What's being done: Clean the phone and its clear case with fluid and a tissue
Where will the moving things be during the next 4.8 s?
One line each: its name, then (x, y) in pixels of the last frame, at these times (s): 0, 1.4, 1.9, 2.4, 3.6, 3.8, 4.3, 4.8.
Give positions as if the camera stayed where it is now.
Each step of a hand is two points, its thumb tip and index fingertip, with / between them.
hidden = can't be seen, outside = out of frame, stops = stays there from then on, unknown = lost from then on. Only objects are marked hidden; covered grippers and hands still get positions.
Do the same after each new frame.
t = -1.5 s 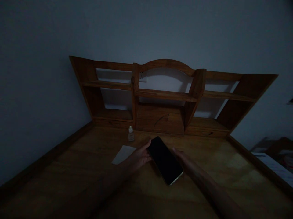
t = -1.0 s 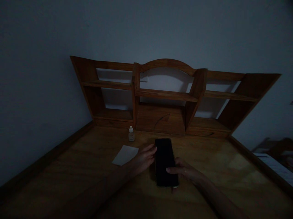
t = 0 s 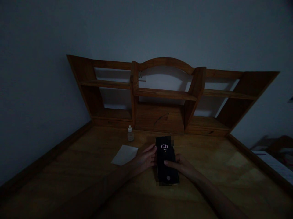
left hand: (158, 148)/(160, 145) (157, 139)/(163, 147) (157, 140)/(161, 145) (157, 140)/(161, 146) (156, 139)/(164, 148) stops

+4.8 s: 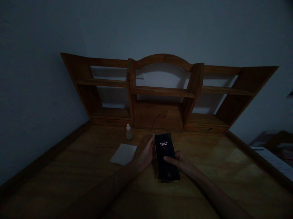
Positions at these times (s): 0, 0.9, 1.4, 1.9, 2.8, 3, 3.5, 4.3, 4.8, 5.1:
black smartphone: (167, 158) (168, 158) (171, 153) (171, 155) (174, 160) stops
clear phone case: (166, 158) (167, 158) (171, 154) (171, 155) (174, 160) stops
right hand: (165, 158)/(166, 165) (166, 158)/(168, 166) (170, 150)/(172, 159) (176, 141)/(177, 149) (183, 136)/(177, 144) (184, 136)/(177, 144) unknown

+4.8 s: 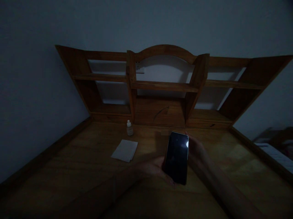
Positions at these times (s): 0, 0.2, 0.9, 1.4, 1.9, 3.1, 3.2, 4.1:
left hand: (173, 191)/(182, 169) (173, 191)/(182, 168) (173, 190)/(182, 169) (173, 189)/(181, 173) (173, 188)/(180, 171) (175, 185)/(182, 169) (176, 177)/(182, 164) (167, 146)/(180, 156)
right hand: (183, 134)/(183, 137) (182, 134)/(181, 138) (184, 133)/(182, 134) (184, 133)/(181, 134) (185, 133)/(182, 136) (177, 140)/(175, 134) (177, 141)/(175, 133) (179, 140)/(178, 127)

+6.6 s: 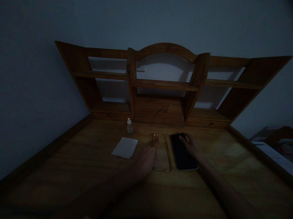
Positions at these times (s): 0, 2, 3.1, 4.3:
left hand: (155, 151)/(159, 140) (149, 153)/(154, 142) stops

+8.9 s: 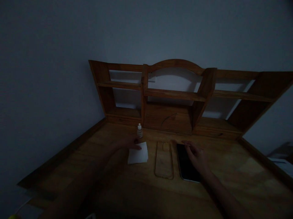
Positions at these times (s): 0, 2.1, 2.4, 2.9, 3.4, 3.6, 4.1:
white folded tissue: (138, 153) (145, 143) (146, 142) (147, 142) (147, 143) stops
white dropper cap: (140, 127) (149, 110) (151, 120) (150, 124) (152, 125) (152, 122) (143, 118)
left hand: (142, 148)/(142, 144) (144, 137)/(146, 138) (144, 135)/(146, 136) (145, 135)/(148, 136) (145, 135)/(148, 136) stops
right hand: (186, 145)/(182, 141) (152, 106)/(151, 107) (150, 116)/(153, 118) (148, 121)/(151, 122) (151, 122)/(153, 124) (152, 117)/(153, 120) (143, 116)/(143, 117)

